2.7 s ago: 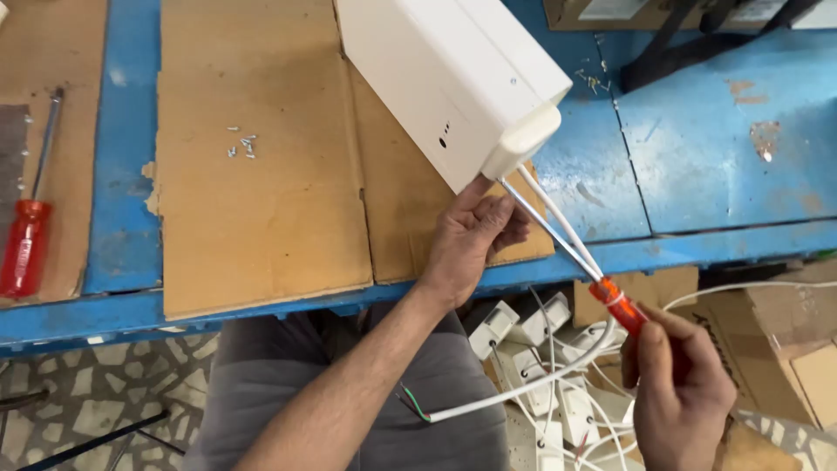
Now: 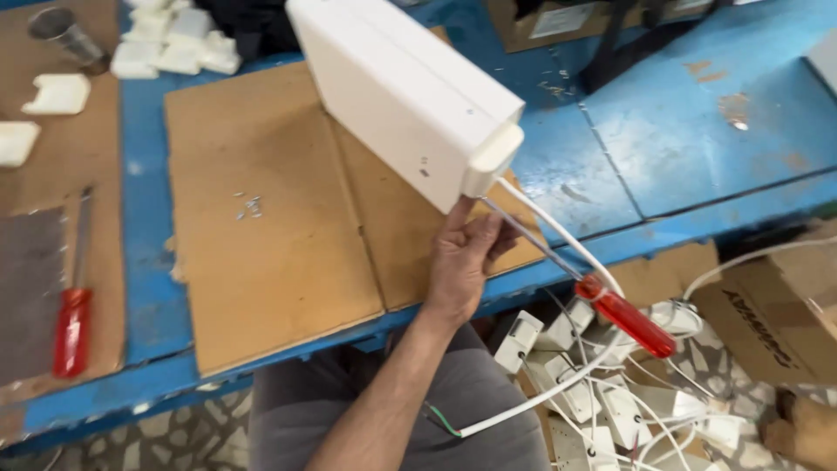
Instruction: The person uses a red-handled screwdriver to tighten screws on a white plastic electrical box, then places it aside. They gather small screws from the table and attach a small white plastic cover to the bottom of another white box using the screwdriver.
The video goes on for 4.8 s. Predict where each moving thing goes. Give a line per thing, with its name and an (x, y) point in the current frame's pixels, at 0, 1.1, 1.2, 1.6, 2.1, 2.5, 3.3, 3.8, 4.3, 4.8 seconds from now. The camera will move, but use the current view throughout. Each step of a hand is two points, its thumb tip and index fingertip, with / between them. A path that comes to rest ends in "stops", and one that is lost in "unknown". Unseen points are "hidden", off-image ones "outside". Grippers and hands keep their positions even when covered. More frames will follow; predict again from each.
red-handled screwdriver: (586, 284) (590, 289) (597, 289) (604, 284) (605, 282) (607, 285) (610, 289) (583, 285) (583, 292) (586, 295)
left hand: (490, 222)/(485, 182) (493, 223)/(491, 190) (496, 222)/(493, 195) (510, 216)/(508, 193) (508, 221)/(499, 192) (515, 222)/(510, 194) (479, 243)/(471, 247) (473, 217)/(480, 190) (474, 225)/(477, 198) (481, 225)/(487, 198)

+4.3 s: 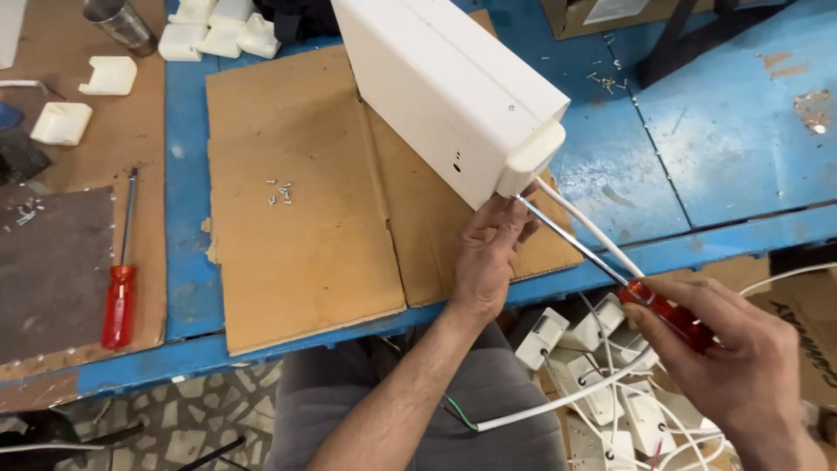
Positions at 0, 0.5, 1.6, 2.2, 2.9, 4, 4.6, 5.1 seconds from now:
right hand: (635, 311)/(646, 277) (632, 314)/(645, 290) (690, 321)/(665, 338) (711, 331)/(678, 355) (670, 330)/(685, 302) (688, 328)/(681, 304) (664, 329)/(687, 292) (693, 332)/(670, 333)

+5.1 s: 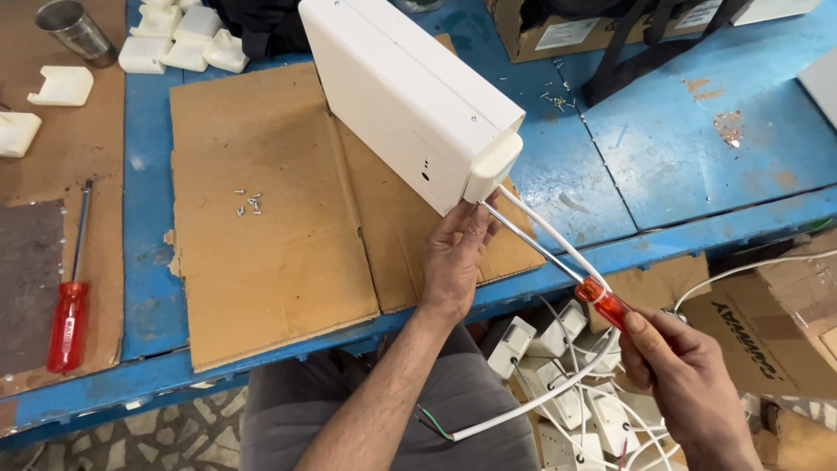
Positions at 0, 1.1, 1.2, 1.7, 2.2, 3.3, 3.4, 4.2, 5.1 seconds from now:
right hand: (641, 325)/(622, 328) (628, 327)/(632, 302) (623, 325)/(637, 296) (651, 316)/(611, 311) (608, 330)/(612, 302) (609, 307)/(615, 292) (601, 309)/(613, 294) (635, 317)/(625, 315) (629, 317)/(623, 299)

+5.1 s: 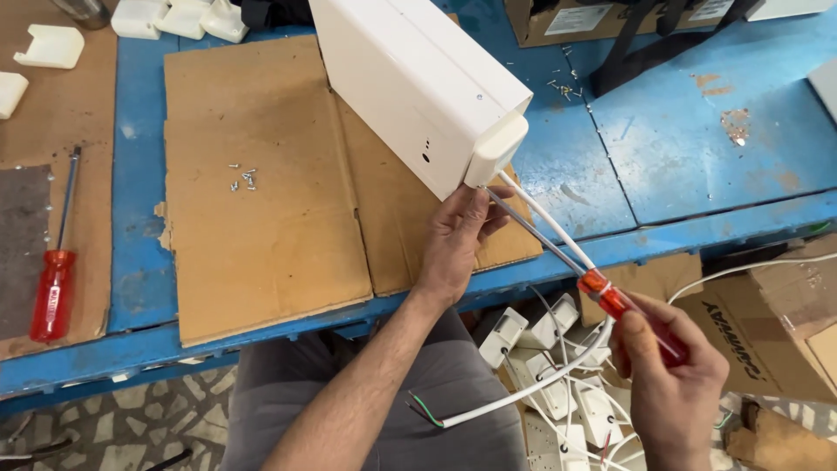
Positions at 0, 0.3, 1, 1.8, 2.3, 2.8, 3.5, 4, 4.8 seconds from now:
red-handled screwdriver: (590, 280) (586, 281) (589, 283) (577, 286) (593, 278) (579, 287) (579, 293) (590, 283) (580, 289)
right hand: (631, 315)/(626, 296) (609, 323)/(630, 291) (632, 310)/(619, 292) (644, 316)/(607, 307) (609, 315)/(626, 280) (642, 314)/(606, 311) (590, 326)/(602, 294) (622, 309)/(614, 294) (638, 319)/(612, 333)

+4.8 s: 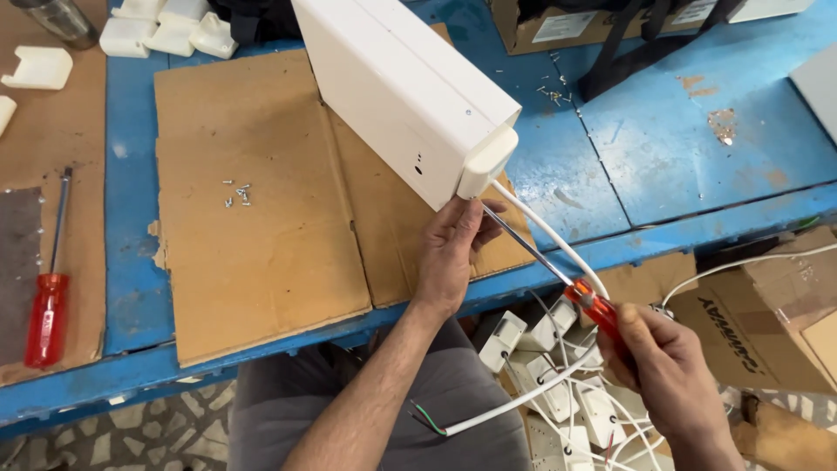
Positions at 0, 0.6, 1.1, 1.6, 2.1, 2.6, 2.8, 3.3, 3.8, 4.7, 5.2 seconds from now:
right hand: (635, 318)/(610, 332) (603, 314)/(619, 284) (652, 318)/(597, 313) (596, 314)/(607, 294) (621, 336)/(598, 327) (603, 318)/(622, 302) (593, 320)/(621, 303) (610, 326)/(616, 296) (591, 328)/(615, 291) (600, 329)/(608, 294) (621, 324)/(629, 293)

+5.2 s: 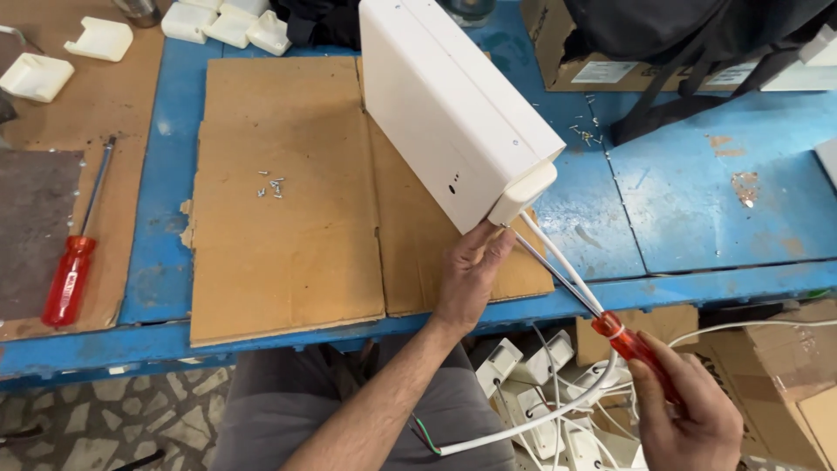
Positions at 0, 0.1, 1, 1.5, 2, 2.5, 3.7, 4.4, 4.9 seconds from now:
red-handled screwdriver: (604, 322) (609, 321) (603, 325) (591, 330) (596, 332) (589, 328) (590, 329) (589, 337) (605, 328)
left hand: (510, 239)/(516, 210) (510, 239)/(516, 211) (510, 237)/(518, 212) (506, 237)/(515, 212) (500, 234)/(510, 219) (495, 229)/(509, 227) (499, 233)/(513, 218) (504, 238)/(518, 223) (505, 235)/(519, 214)
right hand: (637, 364)/(647, 335) (633, 360)/(648, 331) (609, 352)/(628, 321) (644, 362)/(615, 350) (601, 345)/(620, 332) (637, 356)/(613, 350) (631, 361)/(617, 348) (628, 372)/(625, 351) (632, 360)/(639, 344)

